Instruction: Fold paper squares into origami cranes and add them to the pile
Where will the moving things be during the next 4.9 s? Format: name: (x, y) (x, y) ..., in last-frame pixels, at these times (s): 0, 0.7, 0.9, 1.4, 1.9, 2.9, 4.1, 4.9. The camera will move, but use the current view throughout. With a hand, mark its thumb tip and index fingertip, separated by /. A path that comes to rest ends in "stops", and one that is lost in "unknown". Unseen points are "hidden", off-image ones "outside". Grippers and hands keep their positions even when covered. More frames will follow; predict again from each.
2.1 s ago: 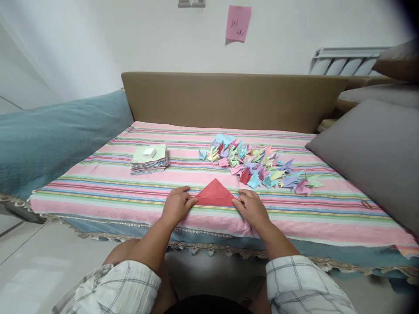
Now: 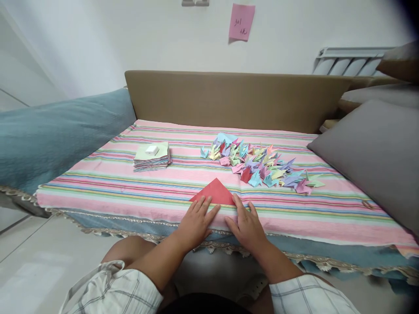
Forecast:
red origami paper: (216, 192) (216, 194) (217, 193) (216, 203) (216, 205) (216, 204) (219, 199) (218, 199)
left hand: (210, 230)/(220, 206) (199, 201)/(196, 188) (198, 202)/(198, 194) (195, 205)/(201, 201) (196, 207)/(198, 197) (197, 205)/(199, 200) (208, 217)/(216, 203) (196, 198)/(197, 195)
right hand: (228, 216)/(234, 194) (235, 205)/(236, 189) (235, 204)/(235, 193) (241, 207)/(231, 206) (242, 210)/(231, 204) (237, 211)/(231, 201) (240, 205)/(231, 204) (242, 204)/(235, 201)

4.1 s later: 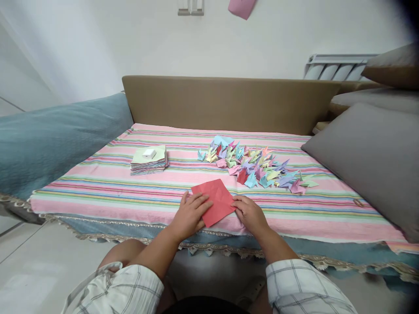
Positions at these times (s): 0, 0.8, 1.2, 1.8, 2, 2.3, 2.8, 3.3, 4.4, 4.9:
red origami paper: (216, 201) (216, 201) (211, 194) (213, 193) (213, 190) (211, 190) (211, 191) (214, 193) (214, 194) (211, 204)
left hand: (205, 219)/(214, 205) (193, 200)/(194, 197) (191, 199)/(188, 201) (198, 200)/(202, 194) (218, 223)/(219, 203) (216, 226)/(218, 204) (215, 225)/(219, 204) (208, 214)/(207, 204) (191, 201)/(193, 199) (187, 200)/(194, 200)
right hand: (237, 207)/(229, 206) (239, 206)/(232, 203) (232, 203)/(230, 203) (231, 200)/(236, 200) (231, 200)/(234, 196) (226, 204)/(223, 197) (228, 209)/(222, 193) (235, 205)/(232, 191) (234, 205)/(231, 197) (235, 209)/(226, 206)

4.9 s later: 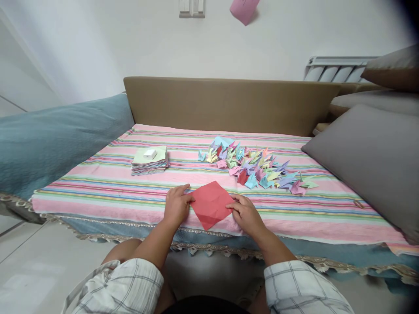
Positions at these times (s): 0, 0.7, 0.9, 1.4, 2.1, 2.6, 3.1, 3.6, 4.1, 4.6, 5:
red origami paper: (211, 204) (228, 193) (225, 192) (213, 199) (212, 197) (214, 193) (215, 191) (213, 194) (211, 193) (212, 201) (211, 203)
left hand: (188, 200)/(194, 200) (209, 210)/(220, 201) (212, 212)/(223, 206) (200, 205)/(205, 204) (192, 203)/(192, 196) (193, 197)/(190, 200) (214, 215)/(219, 202) (200, 208)/(200, 201) (195, 201)/(193, 192) (192, 205)/(199, 204) (193, 205)/(199, 198)
right hand: (235, 209)/(226, 207) (222, 215)/(218, 211) (220, 214)/(219, 215) (223, 214)/(219, 205) (235, 207)/(229, 202) (233, 199)/(234, 204) (231, 199)/(237, 205) (231, 200)/(237, 205) (230, 203)/(234, 202) (238, 204)/(230, 203) (237, 210)/(229, 203)

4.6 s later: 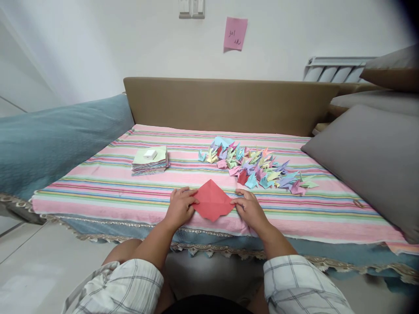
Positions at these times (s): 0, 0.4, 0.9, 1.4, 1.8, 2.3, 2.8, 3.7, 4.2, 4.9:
red origami paper: (212, 201) (212, 203) (213, 194) (213, 196) (210, 196) (213, 196) (214, 193) (217, 191) (221, 196) (222, 197)
left hand: (192, 205)/(199, 204) (193, 205)/(199, 198) (196, 198)/(197, 197) (201, 189)/(197, 194) (199, 190)/(197, 194) (203, 192)/(201, 197) (203, 190)/(201, 199) (208, 203)/(208, 200) (209, 211)/(214, 201) (207, 213)/(215, 204)
right hand: (238, 204)/(230, 203) (237, 210)/(229, 203) (236, 202)/(232, 200) (235, 195)/(235, 188) (215, 206)/(212, 196) (213, 206)/(212, 197) (214, 201)/(212, 195) (215, 200)/(215, 194) (222, 202)/(220, 198) (225, 202)/(222, 200)

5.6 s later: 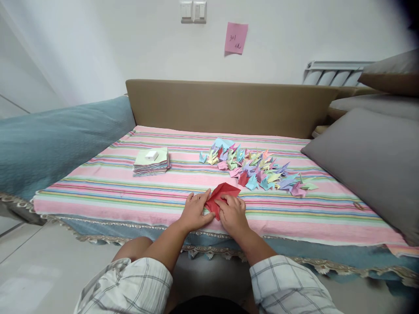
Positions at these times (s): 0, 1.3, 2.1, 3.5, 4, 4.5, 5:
red origami paper: (221, 195) (217, 201) (217, 201) (219, 205) stops
left hand: (212, 214)/(211, 190) (211, 206)/(211, 191) (210, 206)/(209, 196) (210, 209)/(216, 196) (209, 211)/(218, 200) (211, 212)/(217, 208) (213, 212)/(215, 209)
right hand: (222, 209)/(214, 201) (236, 193)/(226, 185) (232, 192)/(220, 189) (225, 204)/(222, 197) (230, 205)/(221, 201) (223, 207)/(221, 202) (224, 207)/(221, 202)

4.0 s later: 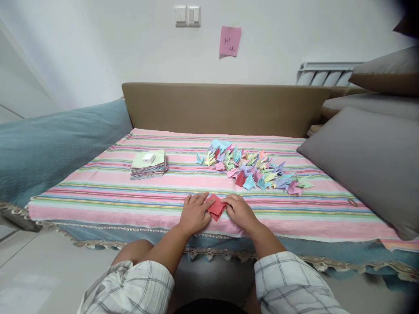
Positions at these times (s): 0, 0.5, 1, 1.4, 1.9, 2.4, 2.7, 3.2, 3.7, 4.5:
left hand: (208, 212)/(216, 201) (209, 213)/(215, 209) (211, 213)/(213, 210) (217, 219)/(213, 205) (207, 210)/(209, 208) (203, 208)/(203, 195) (204, 207)/(204, 198) (199, 203)/(206, 203) (207, 208)/(210, 207) (211, 206)/(213, 202)
right hand: (228, 206)/(220, 202) (221, 208)/(219, 203) stops

